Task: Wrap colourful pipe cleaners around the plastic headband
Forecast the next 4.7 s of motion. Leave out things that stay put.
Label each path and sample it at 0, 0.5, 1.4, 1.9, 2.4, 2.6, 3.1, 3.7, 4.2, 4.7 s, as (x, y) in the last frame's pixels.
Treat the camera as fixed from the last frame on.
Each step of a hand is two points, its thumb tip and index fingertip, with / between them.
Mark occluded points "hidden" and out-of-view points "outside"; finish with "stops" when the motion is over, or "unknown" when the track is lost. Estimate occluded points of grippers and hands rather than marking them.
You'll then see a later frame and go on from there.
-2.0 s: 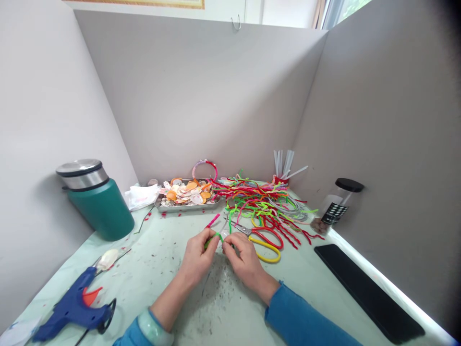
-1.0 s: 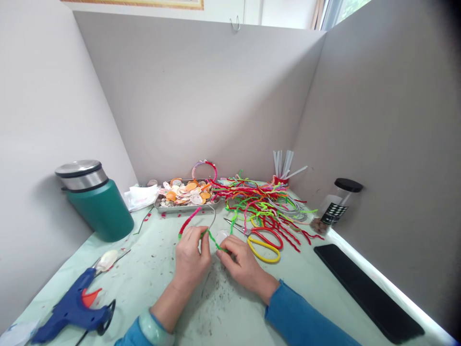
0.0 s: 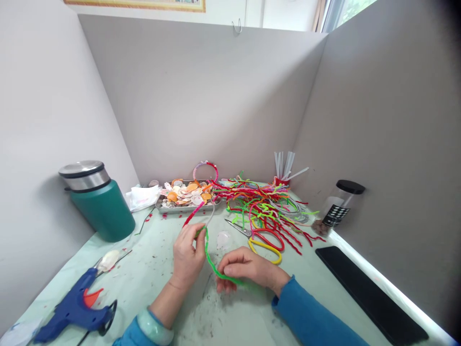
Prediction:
partly wrapped plastic headband: (199, 222) (217, 234) (215, 234) (216, 236) (222, 241) (223, 239) (222, 235) (208, 230) (208, 233) (214, 236)
green pipe cleaner: (218, 272) (236, 284) (243, 273) (242, 229) (233, 209) (226, 215) (228, 223) (224, 243) (224, 241) (237, 229)
left hand: (204, 231)/(207, 229) (217, 239)/(222, 238) (219, 243)/(222, 246) (219, 239)/(215, 253) (222, 242)/(221, 260) (220, 239)/(218, 256) (221, 242)/(222, 240) (210, 234)/(212, 234) (213, 241)/(219, 239) (222, 244)/(222, 249)
right hand: (225, 272)/(219, 282) (219, 250)/(221, 258) (226, 239)/(226, 256) (227, 243)/(224, 241) (226, 250)/(217, 237) (224, 243)/(219, 241) (227, 241)/(225, 247) (223, 247)/(222, 249) (229, 244)/(223, 243) (233, 240)/(226, 237)

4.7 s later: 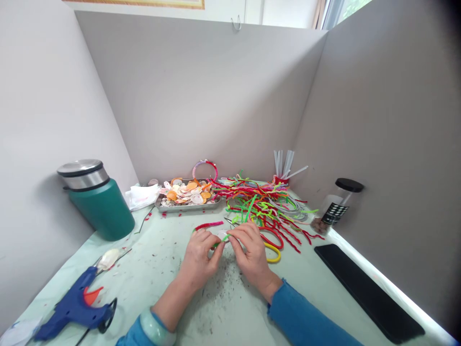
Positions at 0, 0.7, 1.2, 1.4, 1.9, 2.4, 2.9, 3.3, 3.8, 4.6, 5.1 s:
partly wrapped plastic headband: (214, 235) (219, 235) (224, 236) (224, 235) (213, 232) (211, 230) (214, 234) (209, 231) (212, 233) stops
green pipe cleaner: (238, 228) (226, 220) (238, 221) (238, 222) (228, 227) (224, 238) (229, 237) (225, 224) (229, 224) (228, 219) (222, 238)
left hand: (223, 243)/(222, 248) (214, 234)/(211, 252) (223, 240)/(220, 252) (223, 240)/(224, 246) (215, 235)/(217, 236) (216, 237)/(219, 238) (222, 244)/(225, 245) (212, 235)/(212, 245) (213, 237)/(213, 253) (217, 235)/(214, 252) (220, 239)/(220, 244)
right hand: (233, 238)/(226, 236) (224, 249)/(217, 230) (225, 245)/(218, 244) (226, 242)/(223, 246) (224, 245)/(220, 245) (225, 245)/(222, 247) (230, 239)/(226, 238) (233, 238)/(229, 232) (224, 248)/(221, 249) (221, 248)/(218, 251) (227, 242)/(224, 243)

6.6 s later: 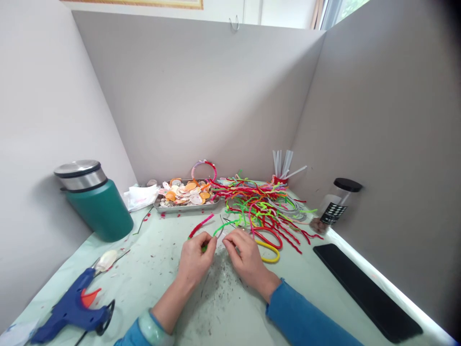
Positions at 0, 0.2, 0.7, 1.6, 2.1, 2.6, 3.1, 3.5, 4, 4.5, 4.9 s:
green pipe cleaner: (226, 224) (227, 225) (228, 222) (227, 233) (221, 241) (235, 222) (225, 222) (219, 214) (228, 228) (222, 238) (231, 228)
left hand: (215, 238)/(212, 250) (214, 238)/(212, 253) (216, 239)/(214, 256) (217, 239)/(217, 239) (213, 239)/(217, 240) (221, 246)/(221, 249) (217, 238)/(216, 254) (215, 239)/(218, 252) (220, 238)/(219, 257) (218, 239)/(219, 240) (213, 236)/(213, 242)
right hand: (227, 242)/(224, 246) (223, 247)/(220, 246) (222, 247)/(218, 245) (228, 239)/(223, 240) (226, 245)/(220, 244) (228, 242)/(220, 237) (229, 240)/(225, 242) (225, 247)/(216, 236) (224, 248)/(214, 247) (227, 242)/(220, 240) (223, 247)/(218, 247)

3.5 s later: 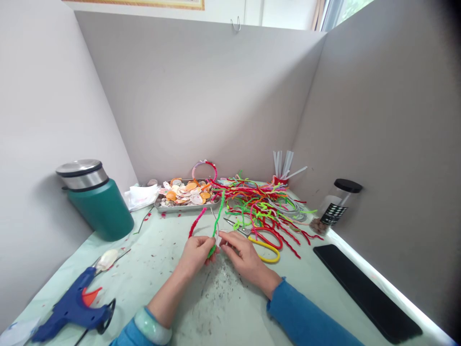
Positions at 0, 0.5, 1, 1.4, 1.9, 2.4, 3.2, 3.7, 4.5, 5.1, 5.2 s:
green pipe cleaner: (219, 214) (228, 228) (222, 238) (231, 228) (236, 231) (236, 223) (219, 220) (230, 230) (228, 229) (234, 232) (233, 229)
left hand: (215, 238)/(218, 252) (220, 238)/(219, 257) (218, 239)/(219, 239) (213, 236)/(213, 242) (216, 239)/(219, 239) (222, 249)/(225, 255) (218, 241)/(221, 256) (218, 239)/(219, 254) (212, 235)/(213, 238) (218, 246)/(223, 251) (221, 249)/(224, 252)
right hand: (225, 247)/(216, 236) (224, 248)/(214, 246) (227, 242)/(220, 240) (223, 246)/(218, 247) (227, 238)/(225, 240) (228, 237)/(229, 245) (225, 242)/(219, 240) (224, 243)/(219, 248) (221, 242)/(217, 238) (225, 240)/(225, 243) (225, 238)/(228, 245)

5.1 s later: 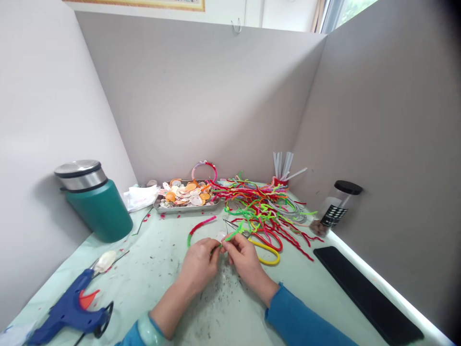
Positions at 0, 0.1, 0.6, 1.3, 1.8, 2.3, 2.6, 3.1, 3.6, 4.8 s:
green pipe cleaner: (234, 234) (233, 231) (214, 222) (215, 229) (219, 242) (225, 243) (221, 245) (227, 233) (215, 224) (212, 228)
left hand: (218, 248)/(223, 253) (221, 251)/(224, 254) (219, 244)/(218, 259) (222, 245)/(219, 265) (220, 245)/(221, 245) (215, 241)/(218, 242) (216, 246)/(219, 250) (213, 244)/(213, 254) (217, 240)/(218, 259) (221, 237)/(214, 257)
right hand: (225, 242)/(225, 245) (225, 240)/(228, 247) (227, 239)/(225, 249) (224, 249)/(217, 241) (227, 242)/(222, 243) (225, 245)/(223, 248) (226, 245)/(223, 248) (239, 234)/(240, 221) (224, 244)/(219, 242) (222, 248)/(215, 236)

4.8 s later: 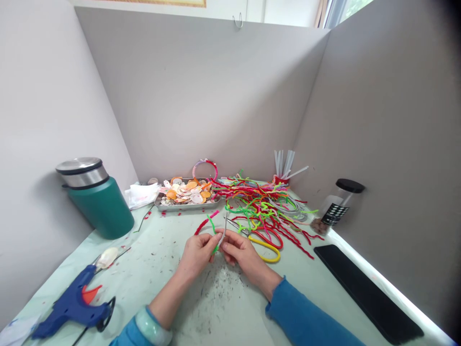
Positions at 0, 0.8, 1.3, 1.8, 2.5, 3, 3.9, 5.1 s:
green pipe cleaner: (212, 225) hidden hidden (222, 236) (220, 239) (218, 222) (214, 247) (225, 233)
left hand: (221, 234)/(214, 254) (228, 254)/(237, 245) (221, 243)/(225, 235) (219, 240)/(224, 238) (216, 242)/(221, 242) (215, 237)/(217, 252) (214, 238)/(219, 254) (218, 239)/(220, 248)
right hand: (222, 245)/(215, 233) (222, 242)/(225, 247) (222, 243)/(223, 248) (227, 238)/(224, 239) (226, 241)/(223, 245) (233, 234)/(232, 225) (224, 244)/(219, 249) (241, 229)/(228, 237)

